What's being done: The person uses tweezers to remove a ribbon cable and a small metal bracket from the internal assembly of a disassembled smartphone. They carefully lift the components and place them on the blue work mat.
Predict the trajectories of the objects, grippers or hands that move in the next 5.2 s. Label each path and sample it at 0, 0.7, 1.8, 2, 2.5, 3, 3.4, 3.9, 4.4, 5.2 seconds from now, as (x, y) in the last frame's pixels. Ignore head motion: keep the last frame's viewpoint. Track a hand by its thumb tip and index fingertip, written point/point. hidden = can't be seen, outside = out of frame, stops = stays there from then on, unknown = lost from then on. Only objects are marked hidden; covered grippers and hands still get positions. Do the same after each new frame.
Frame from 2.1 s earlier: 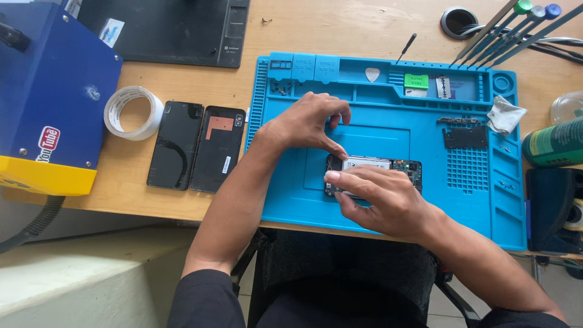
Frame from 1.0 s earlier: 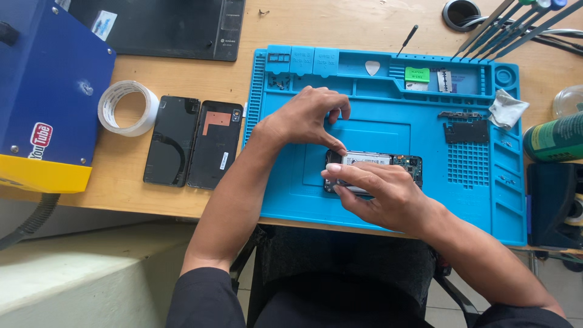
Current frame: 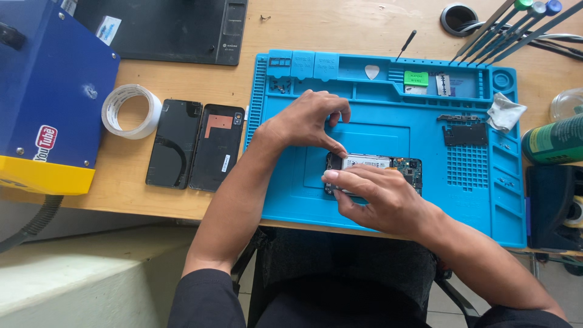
right hand: (334, 192)/(324, 172) (338, 189)/(333, 166) (336, 189)/(334, 164) (334, 188)/(332, 163) (333, 189)/(328, 166) (334, 186)/(331, 160) (333, 187)/(334, 161) (336, 189)/(331, 170) (341, 187)/(336, 168) (335, 191)/(324, 168)

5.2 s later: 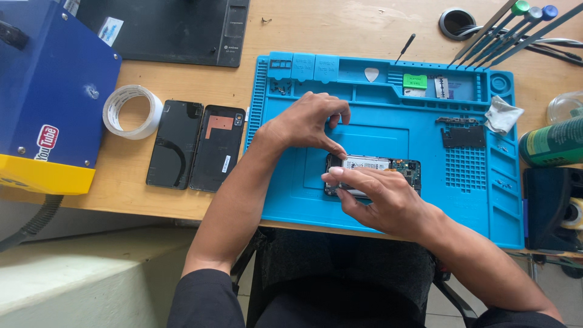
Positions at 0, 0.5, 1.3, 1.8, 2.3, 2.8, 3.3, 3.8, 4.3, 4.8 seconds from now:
right hand: (335, 191)/(324, 169) (337, 192)/(328, 171) (337, 191)/(326, 173) (338, 191)/(329, 171) (339, 187)/(335, 162) (339, 189)/(336, 166) (342, 187)/(339, 162) (339, 190)/(331, 170) (338, 186)/(335, 160) (340, 189)/(336, 168)

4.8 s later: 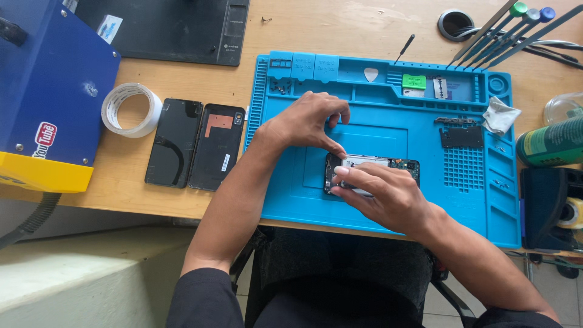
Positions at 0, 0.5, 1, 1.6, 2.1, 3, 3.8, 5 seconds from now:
precision screwdriver with dark handle: (342, 182) (344, 179) (345, 178) (342, 185) (343, 182) (359, 167) (356, 170) hidden
right hand: (340, 188)/(337, 166) (343, 186)/(340, 164) (343, 187)/(339, 164) (336, 192)/(328, 169) (335, 189)/(329, 165) (346, 183)/(353, 147) (346, 182)/(351, 151) (336, 194)/(333, 166)

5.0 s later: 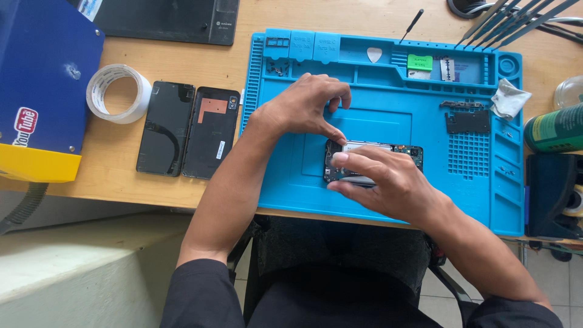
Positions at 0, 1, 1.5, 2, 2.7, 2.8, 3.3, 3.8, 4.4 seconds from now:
silver metal tweezers: (486, 17) (486, 17) outside (281, 63) (305, 229) (308, 229) (314, 234) (321, 234) (326, 235)
left hand: (348, 144)/(347, 110) (462, 56)/(467, 20) (479, 16)/outside (320, 74)/(307, 64) (328, 215)/(323, 205) (329, 213)/(325, 205) (328, 217)/(338, 213) (331, 215)/(341, 212) (336, 213)/(343, 211)
right hand: (336, 182)/(334, 153) (335, 181)/(324, 173) (336, 182)/(328, 170) (342, 177)/(338, 149) (349, 173)/(351, 139) (348, 173)/(350, 139) (348, 173)/(350, 138) (347, 174)/(349, 140) (344, 175)/(348, 147)

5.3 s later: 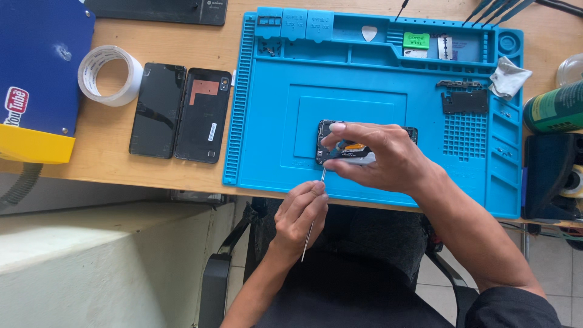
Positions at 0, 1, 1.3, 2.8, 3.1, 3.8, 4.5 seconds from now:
precision screwdriver with dark handle: (340, 145) (337, 144) (331, 148) (338, 145) (339, 146) (385, 118) (500, 238)
silver metal tweezers: (313, 214) (314, 213) (314, 213) (316, 211) (316, 212) (316, 212) (403, 213)
left hand: (326, 195)/(333, 196) (325, 195)/(332, 196) (326, 194)/(333, 195) (329, 196)/(332, 196) (330, 196)/(333, 198) (326, 197)/(332, 201) (426, 202)/(429, 206)
right hand: (331, 160)/(333, 124) (332, 155)/(327, 123) (328, 158)/(324, 125) (332, 156)/(326, 127) (331, 158)/(329, 128) (367, 137)/(409, 79) (492, 229)/(554, 221)

